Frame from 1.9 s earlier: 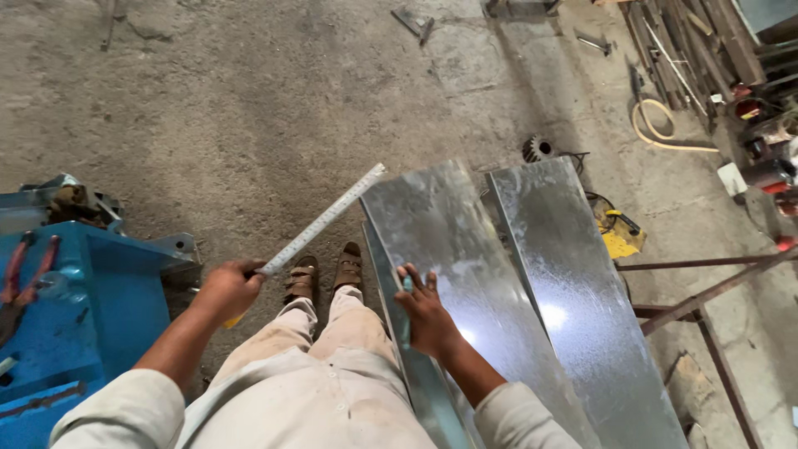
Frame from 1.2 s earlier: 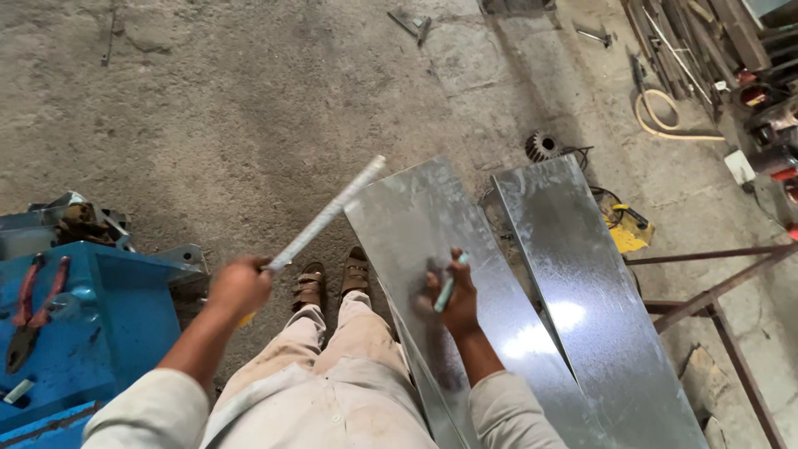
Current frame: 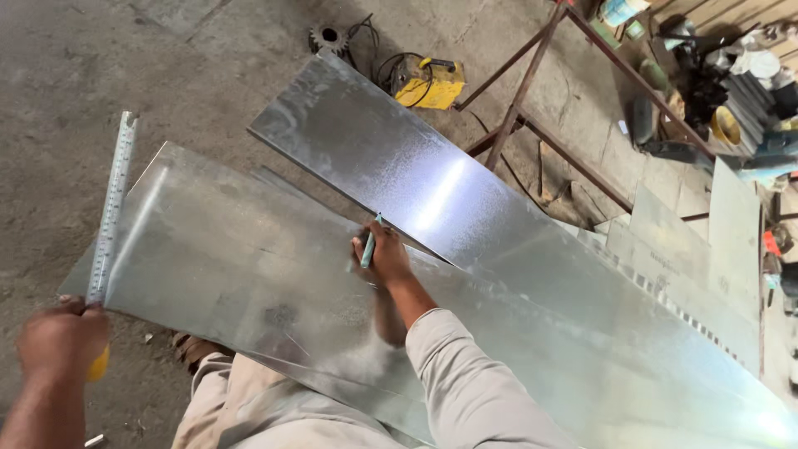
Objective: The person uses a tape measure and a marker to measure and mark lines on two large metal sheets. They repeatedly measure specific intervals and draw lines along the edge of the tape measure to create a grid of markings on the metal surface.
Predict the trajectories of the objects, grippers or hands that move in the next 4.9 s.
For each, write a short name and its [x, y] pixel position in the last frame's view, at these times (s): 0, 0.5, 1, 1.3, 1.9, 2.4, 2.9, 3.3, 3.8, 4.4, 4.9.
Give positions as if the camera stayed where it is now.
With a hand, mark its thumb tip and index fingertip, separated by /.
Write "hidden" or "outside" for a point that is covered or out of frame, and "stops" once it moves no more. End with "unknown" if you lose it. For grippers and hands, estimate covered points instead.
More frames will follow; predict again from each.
yellow tape measure with extended blade: [107, 239] [132, 236] [154, 229] [145, 229] [144, 224] [148, 224] [144, 220] [141, 221] [139, 221] [139, 220] [144, 215]
light teal marker: [370, 243] [380, 249] [373, 288] [375, 287] [379, 286] [184, 254] [155, 254] [153, 254] [153, 251] [164, 245] [162, 248]
long galvanized metal sheet: [324, 299] [338, 308] [336, 295] [330, 294] [319, 286] [301, 278] stops
left hand: [98, 307]/[86, 301] [118, 306]/[110, 299] [105, 292]/[100, 284] [99, 282]/[103, 280] [90, 281]/[101, 281] [100, 281]/[108, 278] stops
right hand: [355, 240]/[365, 227] [360, 246]/[374, 236] [355, 286]/[367, 270] [358, 287]/[368, 269] [360, 280]/[368, 266] [151, 265]/[146, 253] [122, 264]/[120, 259] [119, 265]/[119, 259] [119, 261]/[121, 256] [129, 256]/[134, 255] [129, 256]/[131, 254]

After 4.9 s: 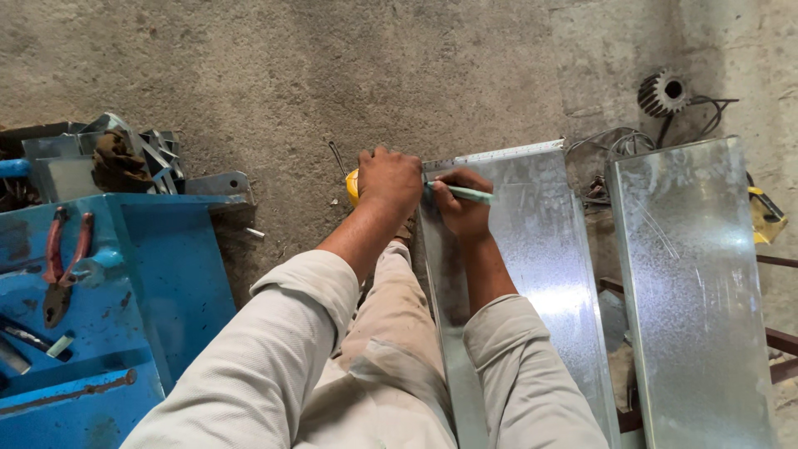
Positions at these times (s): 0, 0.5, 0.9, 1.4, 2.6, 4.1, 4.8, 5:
yellow tape measure with extended blade: [469, 158] [466, 155] [462, 170] [481, 144] [299, 237] [318, 228] [307, 229] [306, 229]
light teal marker: [461, 191] [445, 266] [441, 284] [458, 303] [622, 292] [531, 342] [436, 347] [431, 343]
long galvanized metal sheet: [526, 299] [529, 320] [536, 316] [552, 310] outside stops
long galvanized metal sheet: [696, 297] [696, 297] [696, 297] [696, 297] [695, 392] [613, 367] [503, 378] [513, 399]
left hand: [409, 175]/[407, 175] [395, 176]/[395, 169] [395, 192]/[397, 184] [405, 169]/[411, 159] [246, 289]/[247, 275] [254, 277]/[258, 254] [246, 283]/[252, 261] [245, 280]/[246, 260]
right hand: [439, 178]/[440, 177] [416, 274]/[439, 246] [423, 292]/[439, 268] [435, 309]/[454, 288] [600, 279]/[637, 279] [516, 352]/[523, 336] [436, 362]/[429, 346] [414, 354]/[422, 339]

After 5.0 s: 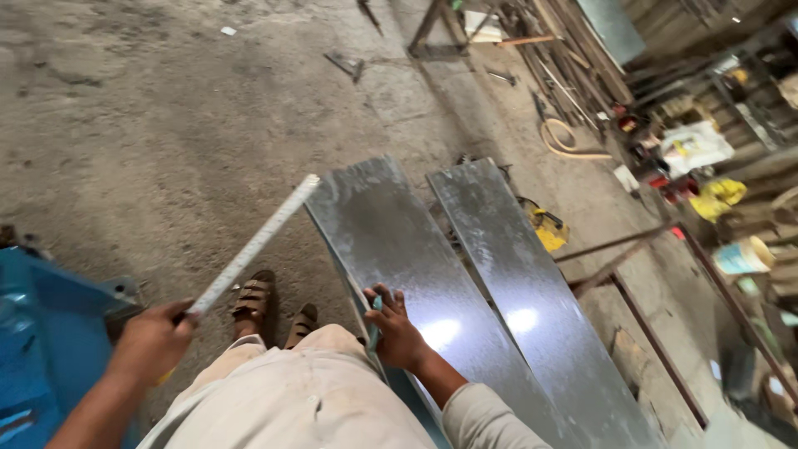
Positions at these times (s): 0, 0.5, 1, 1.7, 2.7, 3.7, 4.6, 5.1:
yellow tape measure with extended blade: [242, 259] [199, 260] [197, 260] [228, 258] [315, 197] [323, 182] [333, 180] [334, 180]
light teal marker: [375, 322] [365, 318] [361, 314] [379, 308] [403, 271] [385, 283] [331, 202] [334, 202]
long galvanized metal sheet: [436, 309] [477, 337] [468, 330] [443, 314] [425, 279] [409, 269] [398, 257] [398, 257]
left hand: [194, 317]/[190, 302] [180, 310]/[178, 300] [163, 323]/[155, 315] [184, 319]/[179, 307] [257, 231]/[259, 223] [275, 199]/[277, 203] [283, 204]/[284, 205] [288, 202]/[288, 204]
right hand: [365, 337]/[366, 319] [369, 332]/[354, 317] [371, 331]/[352, 315] [387, 319]/[371, 305] [382, 270]/[400, 261] [369, 277]/[378, 272] [312, 202]/[311, 196] [313, 200]/[313, 195]

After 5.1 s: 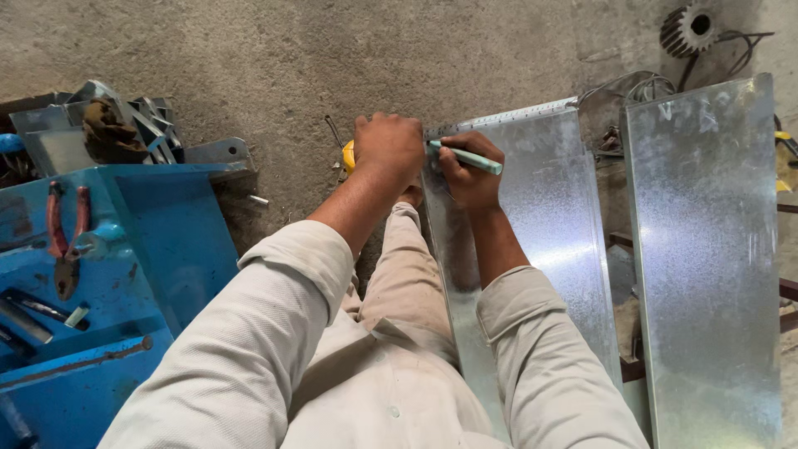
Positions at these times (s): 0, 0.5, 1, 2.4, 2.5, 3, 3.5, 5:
yellow tape measure with extended blade: [474, 123] [477, 124] [479, 120] [486, 75] [450, 79] [465, 117] [479, 144] [353, 173]
light teal marker: [468, 156] [472, 159] [469, 156] [470, 204] [447, 220] [441, 255] [458, 266] [723, 240]
long galvanized metal sheet: [539, 268] [539, 268] [539, 268] [539, 268] [548, 296] [575, 340] [577, 342] [509, 325]
long galvanized metal sheet: [708, 262] [708, 262] [708, 262] [708, 262] [708, 262] [708, 262] [708, 262] [709, 317]
left hand: [411, 142]/[410, 142] [411, 141]/[412, 141] [413, 143]/[413, 143] [401, 133]/[405, 122] [399, 131]/[402, 122] [393, 176]/[398, 161] [406, 193]/[416, 176] [314, 235]/[309, 227]
right hand: [443, 147]/[444, 142] [448, 151]/[447, 151] [443, 145]/[447, 141] [451, 196]/[456, 182] [427, 214]/[440, 198] [431, 260]/[442, 240] [442, 271]/[461, 251] [674, 226]/[716, 227]

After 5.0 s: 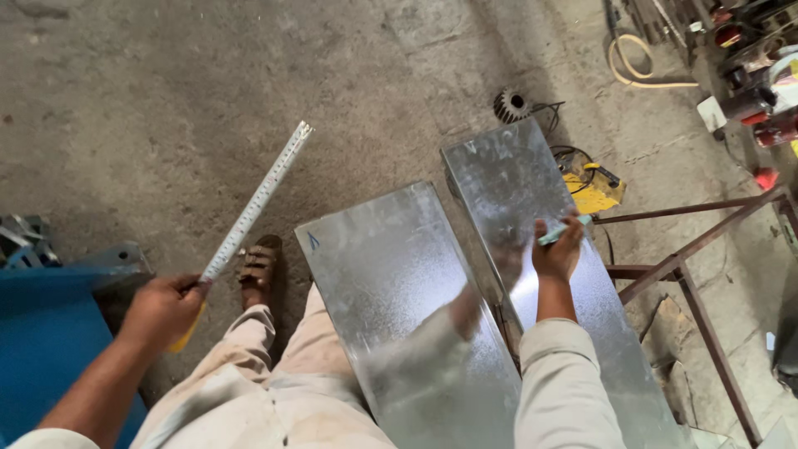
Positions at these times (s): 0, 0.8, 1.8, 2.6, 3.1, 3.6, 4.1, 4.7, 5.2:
yellow tape measure with extended blade: [244, 220] [263, 214] [252, 216] [302, 215] [350, 180] [348, 175] [354, 177] [361, 169] [357, 169]
light teal marker: [564, 229] [509, 267] [413, 308] [413, 287] [399, 290] [403, 288] [399, 225] [349, 198] [347, 198]
long galvanized metal sheet: [567, 293] [560, 303] [488, 311] [440, 317] [437, 316] [430, 307] [431, 298] stops
left hand: [209, 284]/[205, 277] [221, 278]/[220, 268] [211, 282]/[213, 271] [241, 267]/[241, 255] [299, 193]/[303, 194] stops
right hand: [529, 224]/[558, 220] [479, 267]/[512, 252] [413, 319]/[402, 302] [388, 289]/[405, 275] [374, 290]/[395, 278] [383, 285]/[398, 277] [381, 212]/[374, 210] [327, 194]/[327, 188] [324, 194]/[325, 189]

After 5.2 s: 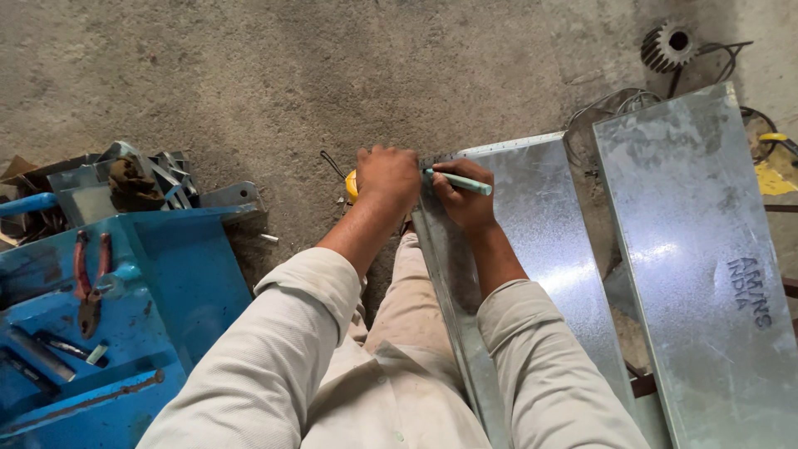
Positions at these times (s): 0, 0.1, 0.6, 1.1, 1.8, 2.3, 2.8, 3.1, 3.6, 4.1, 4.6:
yellow tape measure with extended blade: [471, 151] [471, 151] [471, 153] [477, 129] [475, 175] [408, 168] [352, 230] [320, 219] [343, 242] [319, 251] [293, 247]
light teal marker: [460, 181] [462, 183] [461, 181] [476, 230] [451, 279] [490, 330] [486, 312] [491, 310] [486, 302] [485, 300] [476, 309]
long galvanized metal sheet: [531, 289] [531, 289] [531, 289] [531, 289] [554, 315] [558, 330] [561, 337] [562, 331] [560, 339] [569, 353] outside
left hand: [408, 172]/[408, 171] [407, 172]/[407, 171] [408, 172]/[407, 172] [399, 169]/[403, 161] [405, 214]/[411, 187] [353, 233]/[352, 197] [308, 297]/[309, 268] [285, 293]/[286, 272] [297, 311]/[297, 296] [278, 322]/[279, 307] [278, 313]/[273, 300]
right hand: [437, 176]/[437, 170] [437, 180]/[437, 177] [436, 174]/[438, 170] [458, 212]/[459, 199] [428, 277]/[453, 251] [464, 327]/[489, 310] [463, 313]/[488, 296] [465, 310]/[492, 294] [461, 303]/[489, 283] [460, 303]/[489, 278] [452, 316]/[479, 288]

